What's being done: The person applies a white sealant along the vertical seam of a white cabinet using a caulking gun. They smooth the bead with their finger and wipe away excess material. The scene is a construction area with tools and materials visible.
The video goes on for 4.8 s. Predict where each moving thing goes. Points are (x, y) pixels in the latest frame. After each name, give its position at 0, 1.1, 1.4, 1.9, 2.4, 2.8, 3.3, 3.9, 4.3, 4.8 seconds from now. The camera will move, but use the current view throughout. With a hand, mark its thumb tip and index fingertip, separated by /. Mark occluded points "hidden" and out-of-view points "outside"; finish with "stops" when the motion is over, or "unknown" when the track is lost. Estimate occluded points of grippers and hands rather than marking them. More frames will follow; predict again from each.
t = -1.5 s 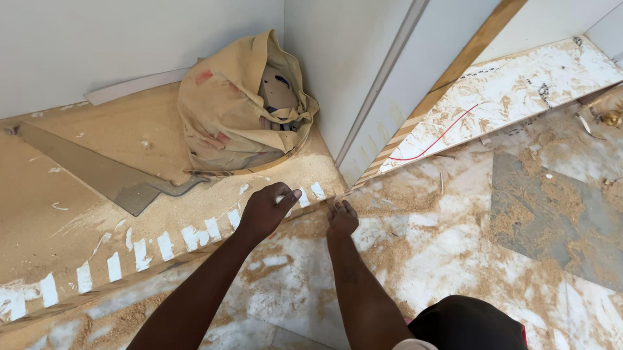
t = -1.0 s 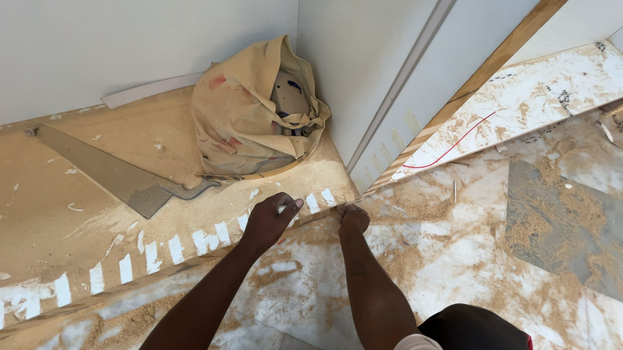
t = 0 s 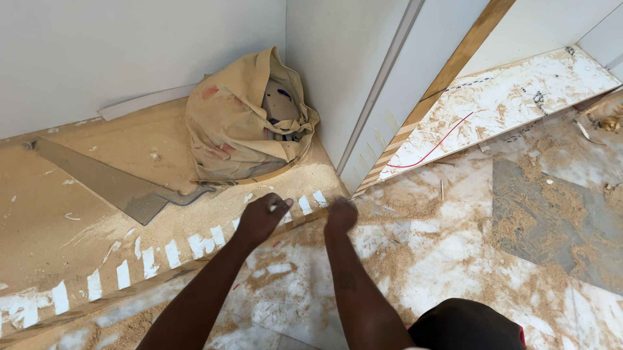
lump of white putty: (273, 207) (247, 177) (246, 175) (248, 176) (252, 170) (250, 167) (250, 166) (292, 195) (333, 207) (333, 208)
small white scraper strip: hidden (253, 167) (251, 165) (251, 169) (260, 182) (257, 185) (265, 177) (305, 189) (325, 196) (344, 202)
left hand: (290, 204)/(281, 213) (226, 151)/(252, 156) (228, 148)/(255, 158) (228, 149)/(256, 155) (240, 157)/(255, 156) (238, 155)/(249, 152) (231, 150)/(240, 151) (299, 172)/(289, 189) (338, 181)/(333, 204) (341, 187)/(329, 199)
right hand: (336, 194)/(330, 198) (269, 169)/(265, 173) (266, 169)/(261, 173) (265, 175)/(262, 178) (264, 177)/(261, 182) (257, 177)/(254, 184) (278, 175)/(266, 172) (292, 202)/(297, 193) (345, 207)/(340, 205) (343, 206)/(342, 207)

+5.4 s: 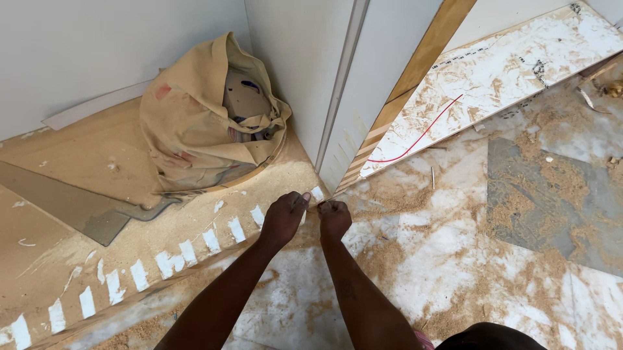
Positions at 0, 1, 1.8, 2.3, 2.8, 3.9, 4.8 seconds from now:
lump of white putty: (304, 217) (317, 213) (311, 211) (309, 208) (298, 212) (293, 193) (289, 212)
small white scraper strip: (322, 203) (337, 201) (333, 204) (331, 207) (308, 208) (309, 211) (297, 222)
left hand: (307, 195)/(301, 210) (322, 193)/(313, 206) (317, 206)/(316, 205) (314, 222)/(312, 188) (301, 231)/(299, 175) (298, 187)/(290, 178) (291, 193)/(293, 204)
right hand: (326, 203)/(325, 207) (344, 201)/(344, 198) (357, 197)/(360, 190) (337, 217)/(333, 210) (313, 212)/(308, 202) (315, 214)/(315, 204) (293, 222)/(294, 218)

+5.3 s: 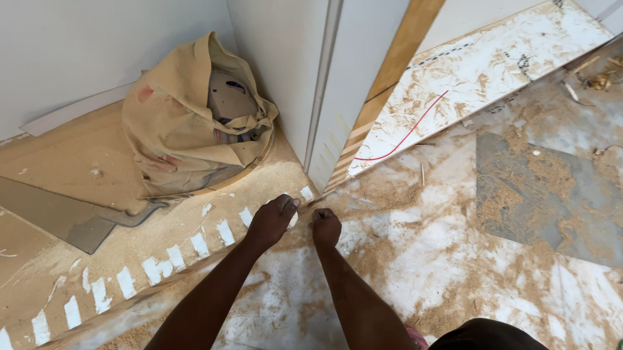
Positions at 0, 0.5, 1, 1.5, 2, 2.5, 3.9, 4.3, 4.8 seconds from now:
small white scraper strip: (304, 211) (316, 202) (316, 200) (315, 202) (316, 201) (317, 202) (315, 202) (314, 203) (328, 201)
right hand: (316, 214)/(316, 213) (315, 208)/(318, 208) (315, 207)/(319, 207) (314, 209)/(318, 208) (313, 210)/(320, 209) (314, 208)/(316, 206) (316, 205)/(312, 207) (318, 205)/(316, 206) (332, 206)/(334, 202)

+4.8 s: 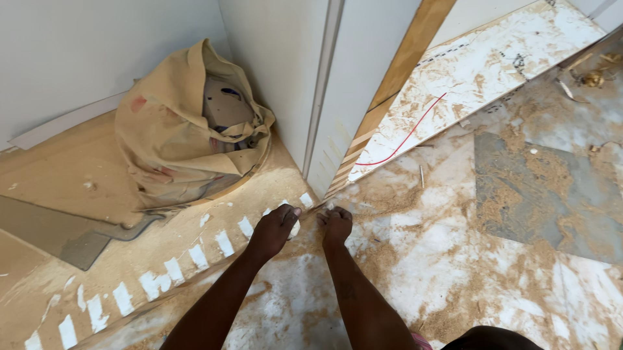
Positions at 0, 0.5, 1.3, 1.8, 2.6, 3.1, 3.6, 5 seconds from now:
lump of white putty: (294, 228) (302, 227) (297, 221) (283, 218) (266, 215) (268, 212) (275, 220) hidden
small white scraper strip: (329, 207) (337, 203) (351, 197) (295, 207) (270, 221) (274, 220) hidden hidden
left hand: (299, 211)/(295, 220) (310, 213)/(305, 217) (298, 213)/(307, 209) (288, 233)/(284, 191) (278, 228)/(276, 201) (275, 207)/(270, 200) (275, 202)/(277, 208) (278, 232)/(265, 226)
right hand: (333, 212)/(335, 208) (329, 207)/(327, 206) (353, 204)/(351, 205) (303, 217)/(305, 210) (285, 226)/(280, 216) (277, 224)/(278, 210) (272, 230)/(275, 212) (315, 217)/(328, 217)

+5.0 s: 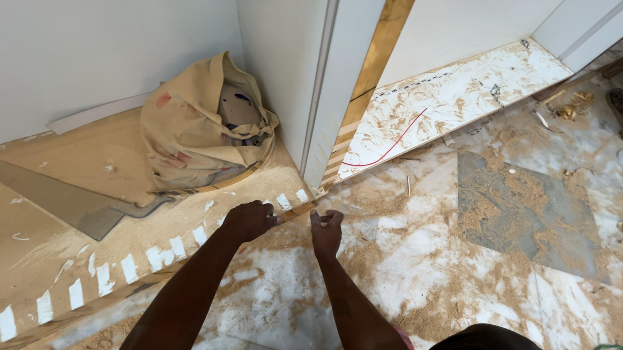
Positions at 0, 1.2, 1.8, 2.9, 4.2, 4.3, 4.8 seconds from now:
lump of white putty: hidden (261, 191) (261, 186) (259, 190) (269, 194) (269, 194) (292, 215)
small white scraper strip: hidden (315, 194) (314, 197) (276, 185) (278, 204) (281, 204) (312, 198)
left hand: (279, 220)/(268, 217) (266, 195)/(264, 188) (267, 187)/(267, 186) (249, 161)/(267, 180) (265, 175)/(266, 169) (262, 178)/(267, 176) (303, 193)/(293, 206)
right hand: (313, 212)/(326, 213) (312, 202)/(312, 203) (312, 201)/(313, 201) (289, 193)/(281, 198) (272, 203)/(279, 186) (274, 202)/(277, 188) (308, 198)/(299, 200)

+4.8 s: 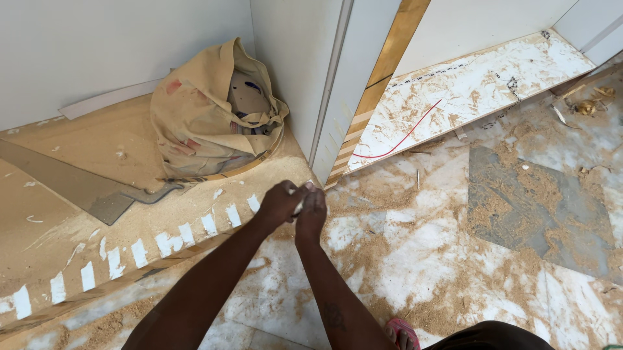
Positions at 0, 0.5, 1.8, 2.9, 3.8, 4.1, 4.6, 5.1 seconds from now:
lump of white putty: (297, 206) (302, 192) (301, 187) hidden hidden hidden hidden hidden
small white scraper strip: (318, 188) (338, 184) hidden (338, 191) hidden hidden (304, 206) (226, 201)
left hand: (309, 184)/(298, 197) (319, 191)/(309, 195) (314, 184)/(309, 190) (318, 205)/(331, 185) (320, 210)/(333, 182) (309, 211)/(322, 189) (263, 205)/(261, 198) (217, 205)/(209, 200)
right hand: (314, 189)/(305, 191) (343, 189)/(341, 175) (331, 174)/(330, 178) (339, 193)/(343, 195) (319, 207)/(322, 211) (299, 216)/(306, 217) (300, 205)/(303, 205) (232, 208)/(231, 200)

